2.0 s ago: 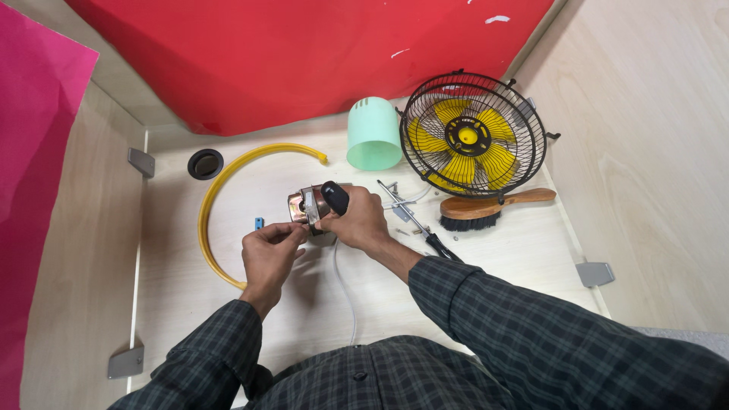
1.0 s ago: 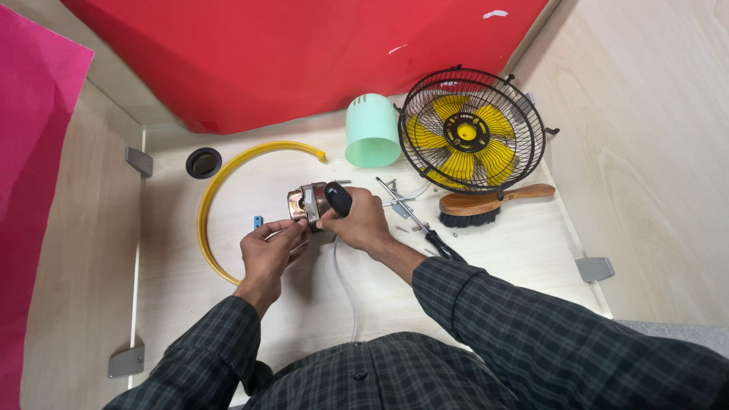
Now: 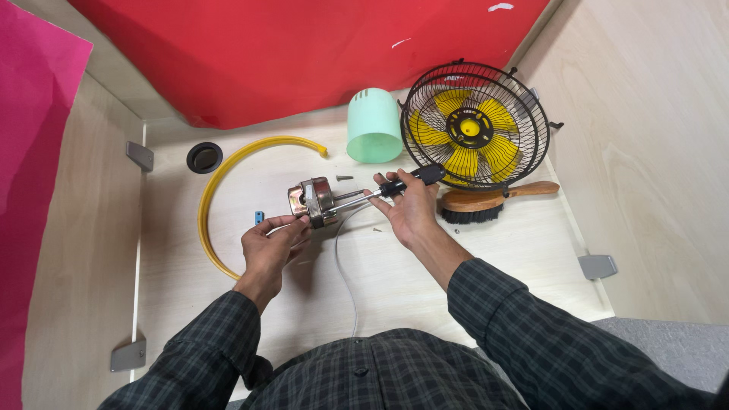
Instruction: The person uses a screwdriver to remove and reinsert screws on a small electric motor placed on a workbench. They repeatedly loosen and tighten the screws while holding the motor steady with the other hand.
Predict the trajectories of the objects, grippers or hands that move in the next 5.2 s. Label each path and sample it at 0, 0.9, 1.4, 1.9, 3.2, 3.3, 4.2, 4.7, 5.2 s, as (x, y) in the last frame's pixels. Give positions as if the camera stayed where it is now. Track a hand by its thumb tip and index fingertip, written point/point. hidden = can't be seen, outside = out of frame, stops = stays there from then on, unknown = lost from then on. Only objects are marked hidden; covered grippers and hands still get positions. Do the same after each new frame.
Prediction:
black-handled screwdriver: (387, 189) (386, 196) (386, 199) (385, 199) (330, 206) stops
right hand: (397, 173)/(410, 173) (394, 183)/(403, 184) (394, 186)/(408, 188) (393, 188)/(403, 189) (318, 220)/(327, 211) stops

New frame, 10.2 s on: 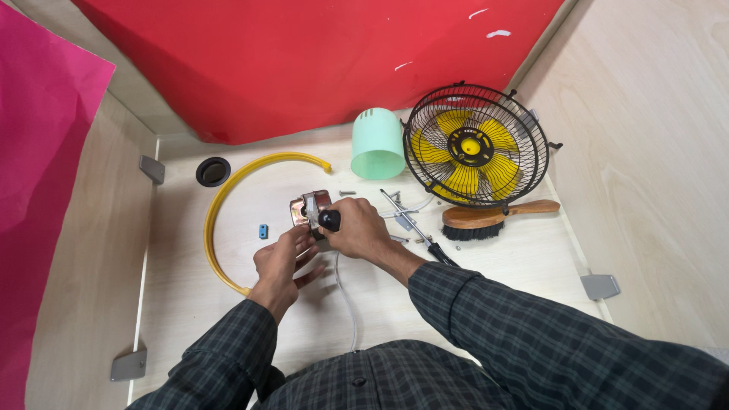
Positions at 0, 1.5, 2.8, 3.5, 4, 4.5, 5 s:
left hand: (305, 231)/(309, 236) (305, 234)/(309, 239) (303, 233)/(309, 239) (302, 235)/(310, 237) (297, 267)/(293, 282) (300, 239)/(294, 243) (312, 232)/(309, 233)

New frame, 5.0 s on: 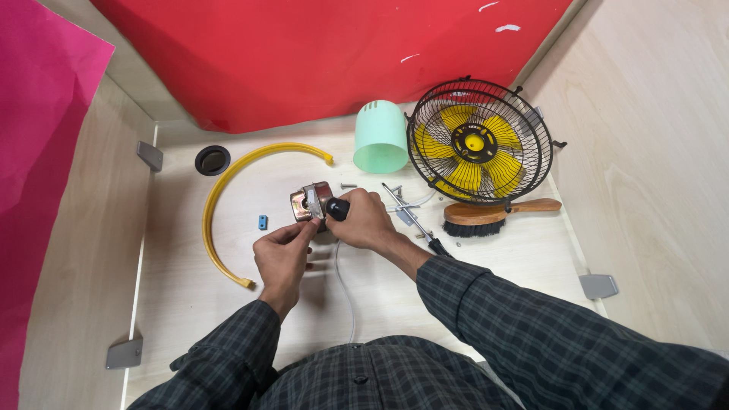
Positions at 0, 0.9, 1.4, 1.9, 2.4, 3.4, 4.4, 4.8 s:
black-handled screwdriver: (338, 210) (377, 237) (380, 237) (371, 229) (360, 196) (350, 199) (389, 203) (386, 203)
left hand: (314, 226)/(311, 227) (316, 225)/(314, 229) (318, 226)/(315, 231) (300, 207)/(281, 205) (307, 217)/(293, 185) (319, 229)/(301, 202) (324, 227)/(304, 225) (319, 231)/(303, 223)
right hand: (329, 220)/(340, 225) (340, 213)/(349, 215) (348, 214)/(351, 211) (331, 198)/(336, 202) (334, 210)/(337, 200) (331, 217)/(336, 206) (411, 171)/(401, 184) (416, 171)/(407, 187)

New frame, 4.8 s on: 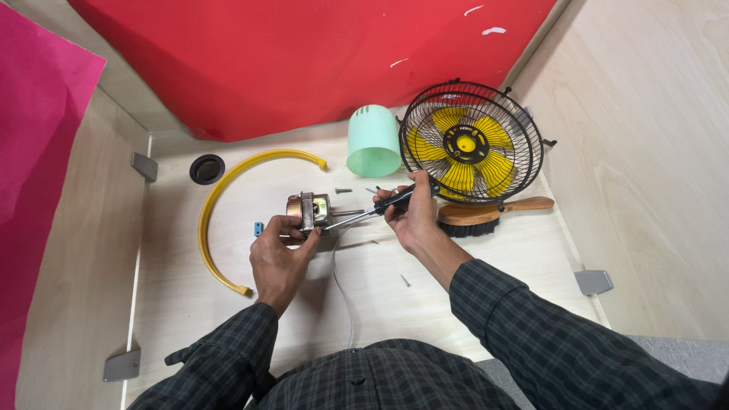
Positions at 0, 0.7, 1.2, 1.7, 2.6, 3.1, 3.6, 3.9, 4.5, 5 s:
left hand: (317, 234)/(300, 226) (316, 232)/(300, 225) (314, 232)/(301, 226) (307, 233)/(297, 224) stops
right hand: (412, 172)/(402, 188) (414, 175)/(402, 188) (407, 179)/(401, 193) (389, 188)/(403, 197) (393, 203)/(399, 199) (396, 197)/(407, 191) (399, 193)/(405, 193) (394, 192)/(403, 192) (392, 194)/(399, 190) (388, 192)/(398, 190)

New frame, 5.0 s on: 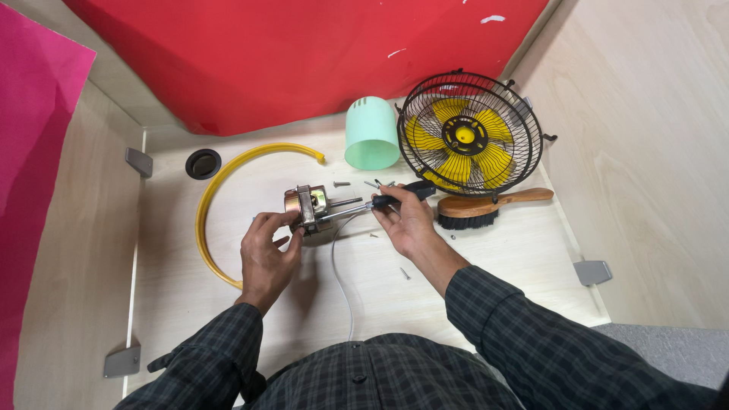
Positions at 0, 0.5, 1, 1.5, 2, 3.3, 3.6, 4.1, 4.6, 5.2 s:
black-handled screwdriver: (378, 203) (378, 202) (393, 207) (341, 206) (330, 211) stops
left hand: (300, 233)/(299, 216) (299, 234)/(299, 213) (300, 236)/(299, 221) (303, 234)/(303, 223) (302, 228)/(299, 225) (301, 230)/(297, 226) stops
right hand: (386, 191)/(396, 188) (381, 190)/(395, 190) (404, 166)/(407, 171) (321, 219)/(334, 223) (317, 222)/(328, 221) stops

